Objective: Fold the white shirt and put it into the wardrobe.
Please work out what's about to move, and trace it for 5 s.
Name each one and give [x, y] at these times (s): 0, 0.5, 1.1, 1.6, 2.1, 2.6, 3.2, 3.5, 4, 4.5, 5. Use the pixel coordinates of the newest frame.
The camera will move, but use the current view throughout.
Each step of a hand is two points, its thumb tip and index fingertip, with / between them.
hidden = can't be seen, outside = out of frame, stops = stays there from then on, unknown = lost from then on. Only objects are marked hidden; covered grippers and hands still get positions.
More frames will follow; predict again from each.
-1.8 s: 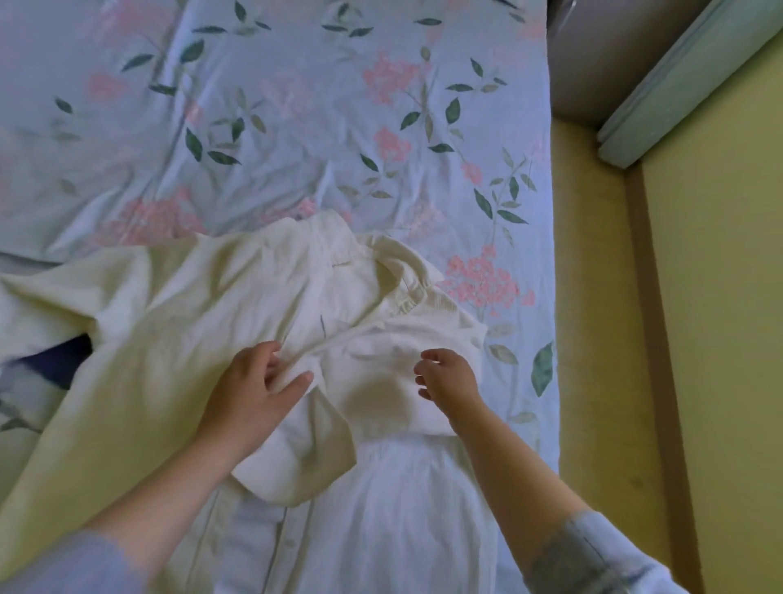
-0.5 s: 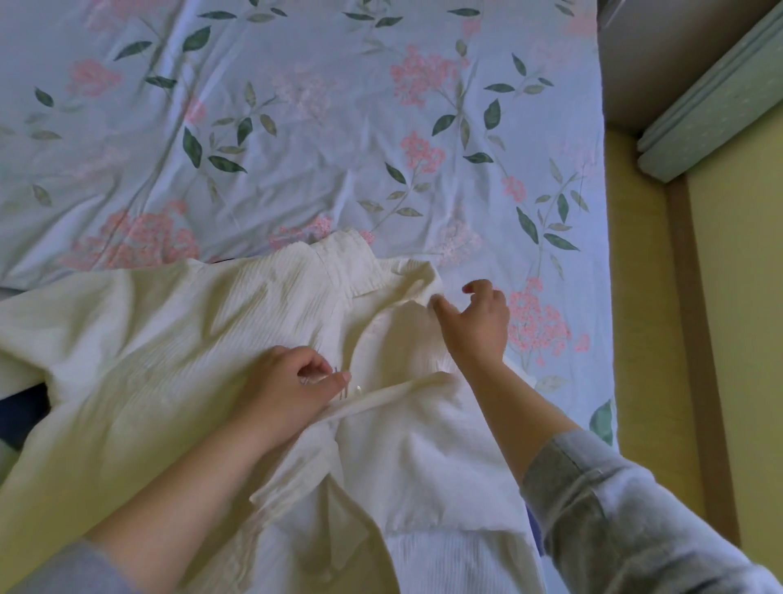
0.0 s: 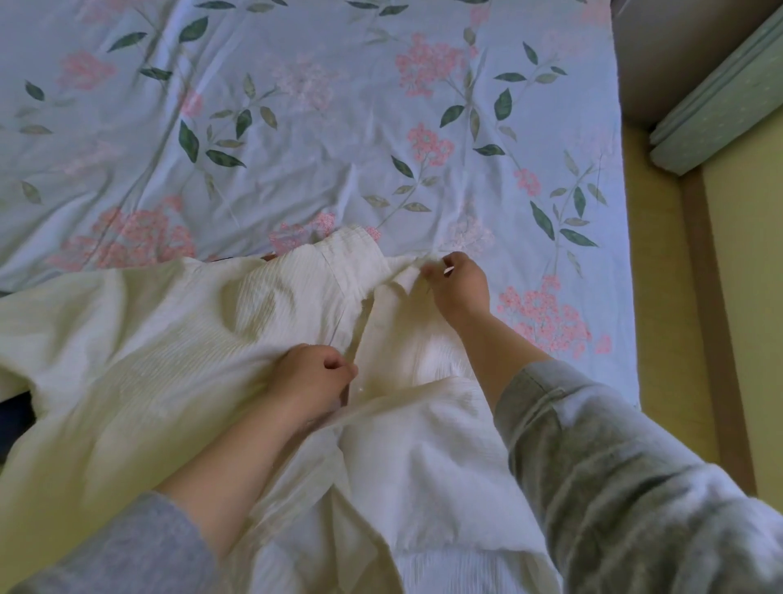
white button-up shirt: [288, 465] [299, 475] [330, 482] [341, 493] [302, 547] outside [272, 568] [292, 535] [287, 545] [292, 556] [296, 547]
left hand: [354, 364]/[349, 381] [384, 359]/[357, 362] [446, 395]/[416, 409] [419, 422]/[398, 378] [326, 520]/[283, 443] [174, 381]/[182, 374] [221, 370]/[214, 360] [225, 400]/[220, 348] [252, 413]/[254, 368] [277, 408]/[272, 349] [258, 426]/[264, 369]
right hand: [428, 262]/[439, 266] [511, 320]/[513, 309] [544, 386]/[541, 381] [562, 405]/[581, 373] [434, 518]/[431, 504] [291, 558]/[275, 541] [426, 519]/[454, 462] [496, 550]/[517, 487] [586, 564]/[591, 512] [547, 523]/[544, 451] [516, 511]/[504, 465]

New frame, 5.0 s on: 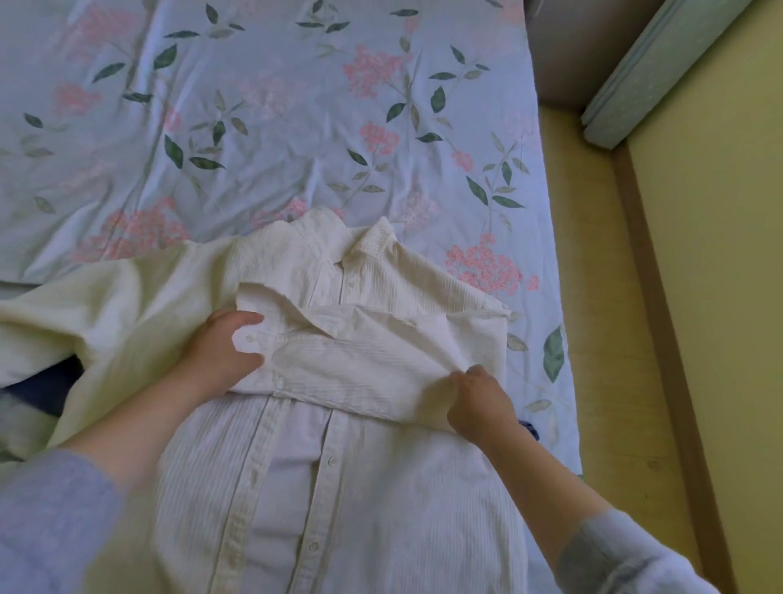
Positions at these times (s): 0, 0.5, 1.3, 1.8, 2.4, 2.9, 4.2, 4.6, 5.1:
white button-up shirt: [300, 441] [294, 435] [250, 423] [174, 413] [143, 401] [156, 392] outside outside [230, 492]
left hand: [261, 356]/[260, 315] [266, 346]/[263, 295] [38, 369]/[46, 387] outside outside outside outside outside [246, 358]/[259, 366]
right hand: [466, 401]/[457, 375] [441, 301]/[458, 313] [191, 285]/[187, 268] [32, 325]/[47, 304] [53, 325]/[72, 304] [6, 302]/[24, 273] [63, 312]/[114, 292] [156, 285]/[170, 274] [398, 349]/[388, 356]

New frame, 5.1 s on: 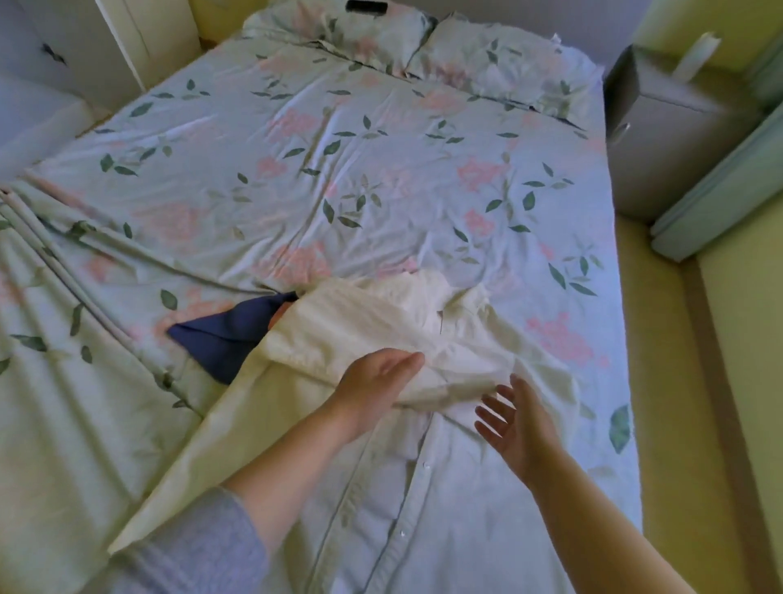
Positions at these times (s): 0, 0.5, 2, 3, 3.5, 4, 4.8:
white button-up shirt: [385, 447] [390, 446] [408, 421] [398, 477] [353, 560] [351, 573] [362, 567]
left hand: [425, 352]/[427, 361] [400, 381]/[406, 370] [404, 336]/[386, 289] [376, 364]/[384, 325] outside/[261, 580] [285, 556]/[270, 512] [471, 561]/[474, 518]
right hand: [504, 379]/[489, 386] [472, 400]/[491, 414] [499, 365]/[515, 360] [578, 453]/[610, 465] outside outside outside

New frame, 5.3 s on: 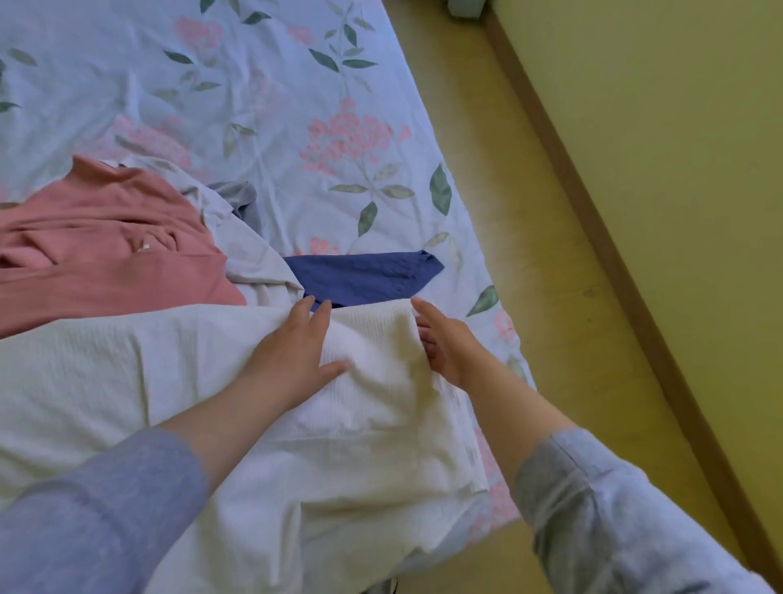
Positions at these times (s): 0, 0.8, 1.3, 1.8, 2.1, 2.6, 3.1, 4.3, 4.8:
white button-up shirt: [232, 441] [214, 446] [155, 490] [126, 494] [84, 481] [100, 481] [102, 497] outside outside
left hand: [351, 356]/[326, 293] [323, 362]/[307, 310] [15, 435]/[10, 424] outside outside outside outside outside [232, 464]/[255, 468]
right hand: [406, 305]/[406, 332] [424, 348]/[434, 357] [165, 375]/[179, 336] outside [0, 345]/outside [6, 380]/[7, 349] outside [166, 523]/[222, 443] [436, 527]/[444, 456]

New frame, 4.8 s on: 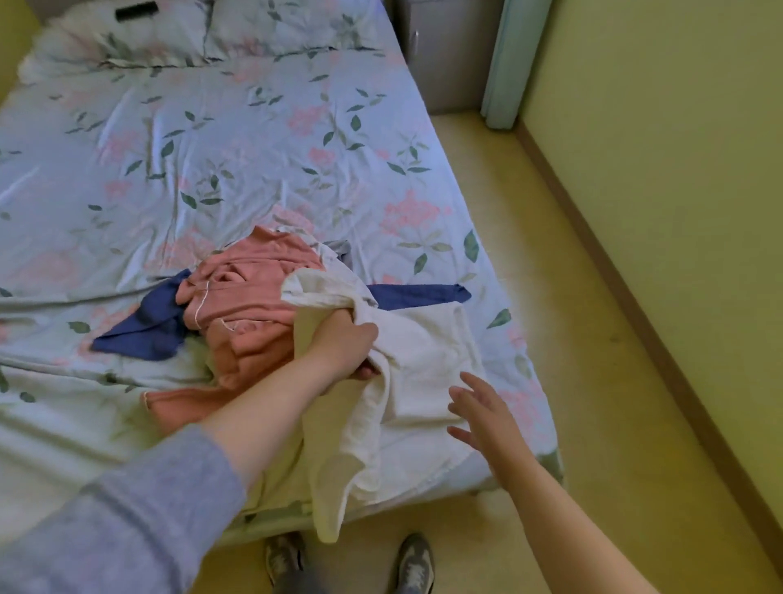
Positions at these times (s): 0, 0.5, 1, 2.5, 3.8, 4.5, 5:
white button-up shirt: [379, 392] [394, 400] [395, 396] [397, 392] [394, 484] [415, 406] [410, 407]
left hand: [367, 332]/[375, 336] [392, 362]/[396, 355] [383, 368]/[388, 362] [359, 401]/[340, 396] [320, 474]/[281, 410] [358, 377]/[336, 329] [367, 390]/[339, 342]
right hand: [451, 390]/[459, 371] [471, 381]/[485, 375] [449, 359]/[454, 364] [458, 365]/[480, 370] [511, 425]/[513, 432] [484, 368]/[487, 370] [477, 392]/[482, 391]

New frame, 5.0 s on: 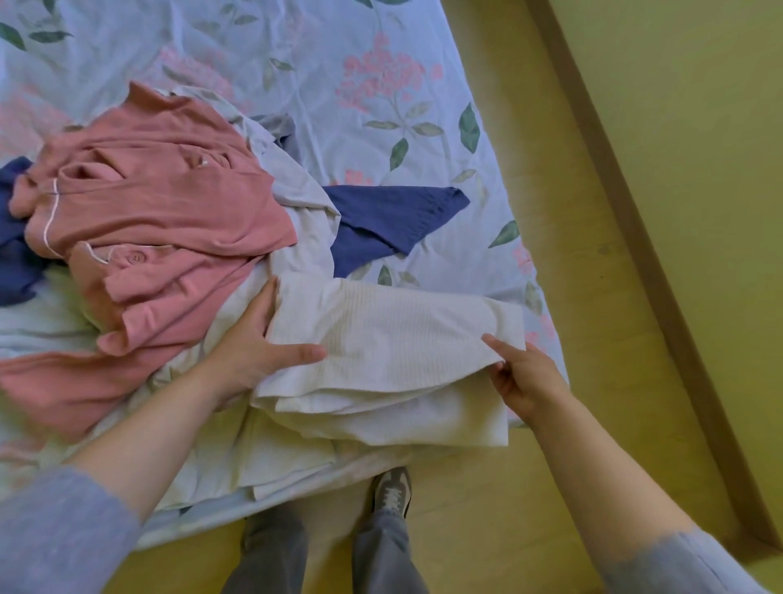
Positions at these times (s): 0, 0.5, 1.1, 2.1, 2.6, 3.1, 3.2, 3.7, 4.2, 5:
left hand: [330, 353]/[286, 275] [328, 363]/[257, 298] [344, 334]/[280, 318] [354, 371]/[306, 321] unknown
right hand: [481, 340]/[486, 337] [463, 340]/[487, 299] [382, 348]/[401, 302] [423, 372]/[442, 352] unknown

